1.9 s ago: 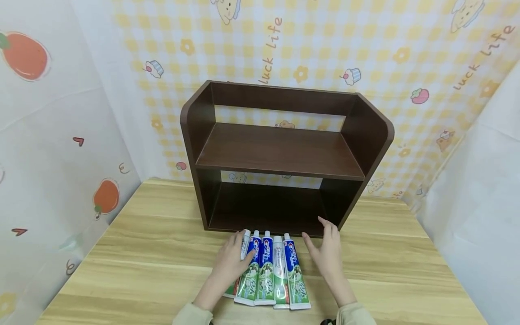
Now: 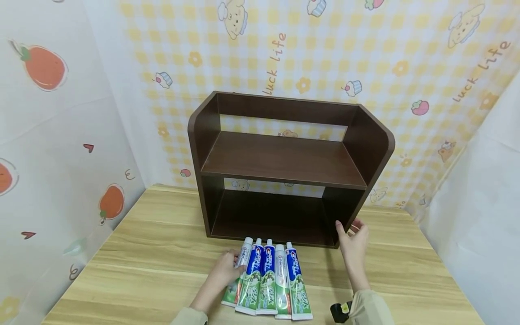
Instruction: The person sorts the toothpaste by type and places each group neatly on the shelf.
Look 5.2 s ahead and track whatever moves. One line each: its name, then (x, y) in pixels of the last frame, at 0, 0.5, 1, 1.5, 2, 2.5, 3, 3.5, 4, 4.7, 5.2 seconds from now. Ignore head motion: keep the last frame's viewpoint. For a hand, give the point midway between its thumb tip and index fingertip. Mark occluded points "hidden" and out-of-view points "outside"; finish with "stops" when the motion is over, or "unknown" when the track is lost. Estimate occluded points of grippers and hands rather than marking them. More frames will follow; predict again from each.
silver and green toothpaste tube: (239, 272) (239, 273) (239, 272) (238, 272) (236, 266) (256, 254) (276, 243) (297, 235) (310, 229) (311, 226) (315, 225)
left hand: (239, 262) (239, 269) (237, 273) (236, 276) (235, 268) (254, 256) (274, 244) (294, 235) (306, 230) (307, 224) (312, 224)

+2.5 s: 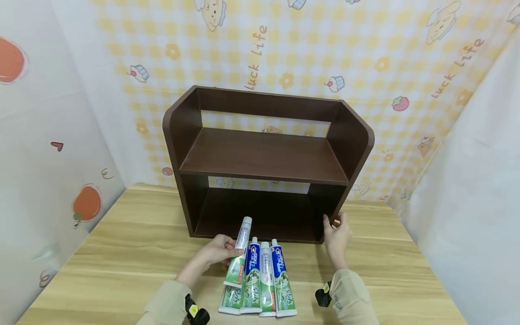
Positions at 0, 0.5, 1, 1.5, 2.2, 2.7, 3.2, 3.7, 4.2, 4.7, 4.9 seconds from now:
silver and green toothpaste tube: (240, 253) (260, 242) (282, 233) (294, 226) (297, 223) (300, 221) stops
left hand: (238, 255) (259, 242) (278, 233) (291, 227) (293, 221) (298, 220) (296, 221) (288, 224) (269, 227) (247, 231) (243, 232)

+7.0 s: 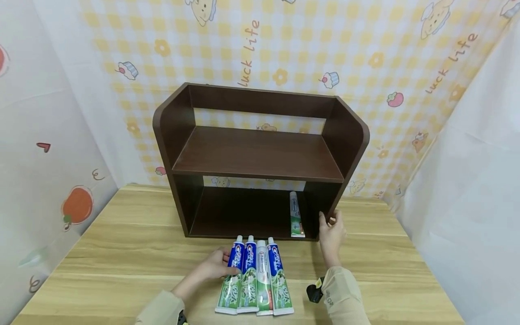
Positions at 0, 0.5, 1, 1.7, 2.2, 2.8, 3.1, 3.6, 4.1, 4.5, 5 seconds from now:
blue and green toothpaste tube: (232, 275) (232, 276) (233, 277) (229, 279) (230, 276) (239, 273) (244, 270) (249, 267) (254, 265) (257, 261) (259, 256)
left hand: (231, 267) (231, 271) (232, 276) (226, 276) (230, 272) (239, 268) (244, 266) (249, 263) (254, 258) (257, 256) (259, 248)

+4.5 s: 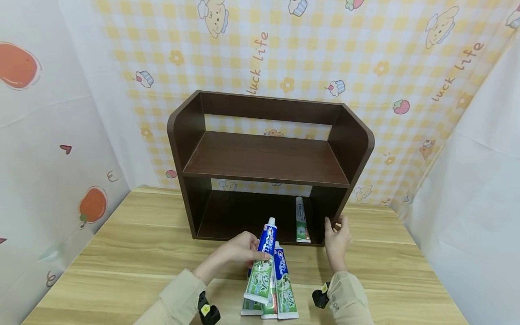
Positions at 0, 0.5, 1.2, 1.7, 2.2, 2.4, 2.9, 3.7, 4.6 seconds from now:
blue and green toothpaste tube: (263, 261) (266, 255) (273, 244) (280, 239) (288, 232) (292, 228) (297, 217) (305, 195) (318, 160)
left hand: (263, 258) (265, 250) (272, 238) (279, 233) (288, 227) (291, 224) (298, 214) (306, 192) (317, 156)

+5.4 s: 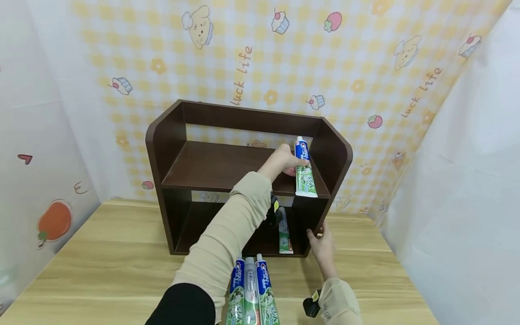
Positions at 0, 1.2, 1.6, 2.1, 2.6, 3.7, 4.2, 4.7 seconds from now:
left hand: (299, 160) (297, 159) (296, 164) (294, 181) (284, 201) (252, 246) (242, 256) (235, 266)

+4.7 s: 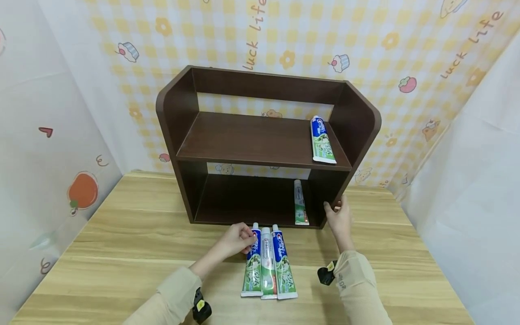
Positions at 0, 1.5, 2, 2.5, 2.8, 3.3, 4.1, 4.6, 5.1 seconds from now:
blue and green toothpaste tube: (253, 261) (253, 262) (254, 262) (254, 262) (254, 261) (255, 258) (260, 249) (263, 242) (262, 234)
left hand: (251, 240) (254, 264) (256, 269) (256, 268) (255, 269) (256, 266) (261, 254) (262, 245) (261, 238)

